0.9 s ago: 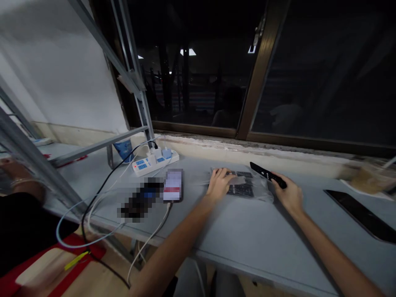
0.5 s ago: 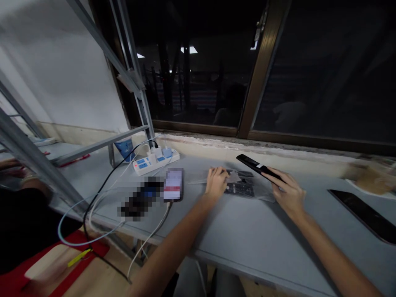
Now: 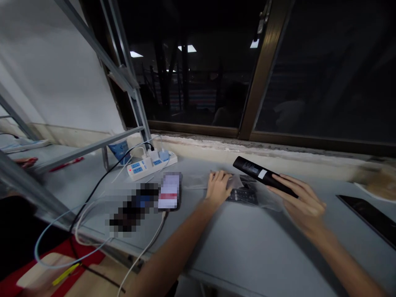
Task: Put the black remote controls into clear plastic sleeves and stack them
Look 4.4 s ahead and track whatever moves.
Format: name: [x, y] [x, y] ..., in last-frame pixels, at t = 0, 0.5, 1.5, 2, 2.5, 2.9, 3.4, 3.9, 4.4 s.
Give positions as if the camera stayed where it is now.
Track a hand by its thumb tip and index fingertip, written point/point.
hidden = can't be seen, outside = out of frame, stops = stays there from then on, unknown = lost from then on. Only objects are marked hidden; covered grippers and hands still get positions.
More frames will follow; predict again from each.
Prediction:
black remote control: [265, 177] [276, 173] [274, 182] [273, 186] [276, 187] [279, 184] [277, 185] [273, 190] [250, 195]
clear plastic sleeve: [211, 181] [213, 180] [213, 179] [211, 179] [214, 181] [213, 181] [215, 183] [215, 183] [224, 190]
left hand: [231, 184]/[232, 178] [231, 184]/[234, 183] [230, 185]/[234, 182] [232, 185]/[234, 180] [239, 191]/[240, 185] [245, 193]/[239, 183] [243, 193]/[243, 184] [247, 197]/[244, 189] [248, 199]/[246, 189]
right hand: [285, 191]/[267, 187] [294, 187]/[276, 184] unknown

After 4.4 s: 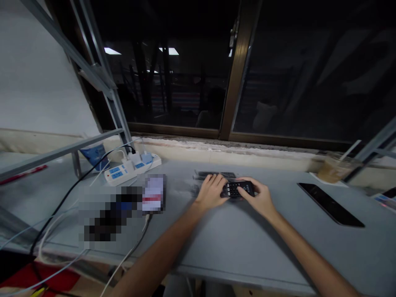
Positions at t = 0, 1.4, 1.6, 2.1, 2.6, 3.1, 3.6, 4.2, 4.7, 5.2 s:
black remote control: [229, 190] [226, 180] [221, 183] [214, 191] [213, 197] [213, 204] [214, 203] [215, 203] [216, 195] [214, 196]
clear plastic sleeve: [207, 188] [220, 182] [220, 184] [218, 190] [219, 195] [219, 205] [221, 205] [222, 204] [221, 196] [218, 197]
left hand: [229, 194]/[227, 185] [224, 188]/[221, 175] [226, 191]/[224, 176] [234, 200]/[234, 181] [235, 202]/[237, 187] [244, 218]/[241, 208] [248, 220]/[243, 209] [227, 204]/[228, 182] [230, 201]/[222, 178] [206, 177]/[200, 169]
right hand: [239, 187]/[237, 182] [250, 176]/[243, 170] [245, 182]/[239, 174] [240, 190]/[236, 179] [245, 189]/[241, 181] [248, 182]/[244, 180] [238, 189]/[232, 185] [235, 193]/[230, 187] [231, 196]/[228, 181] [230, 193]/[229, 180]

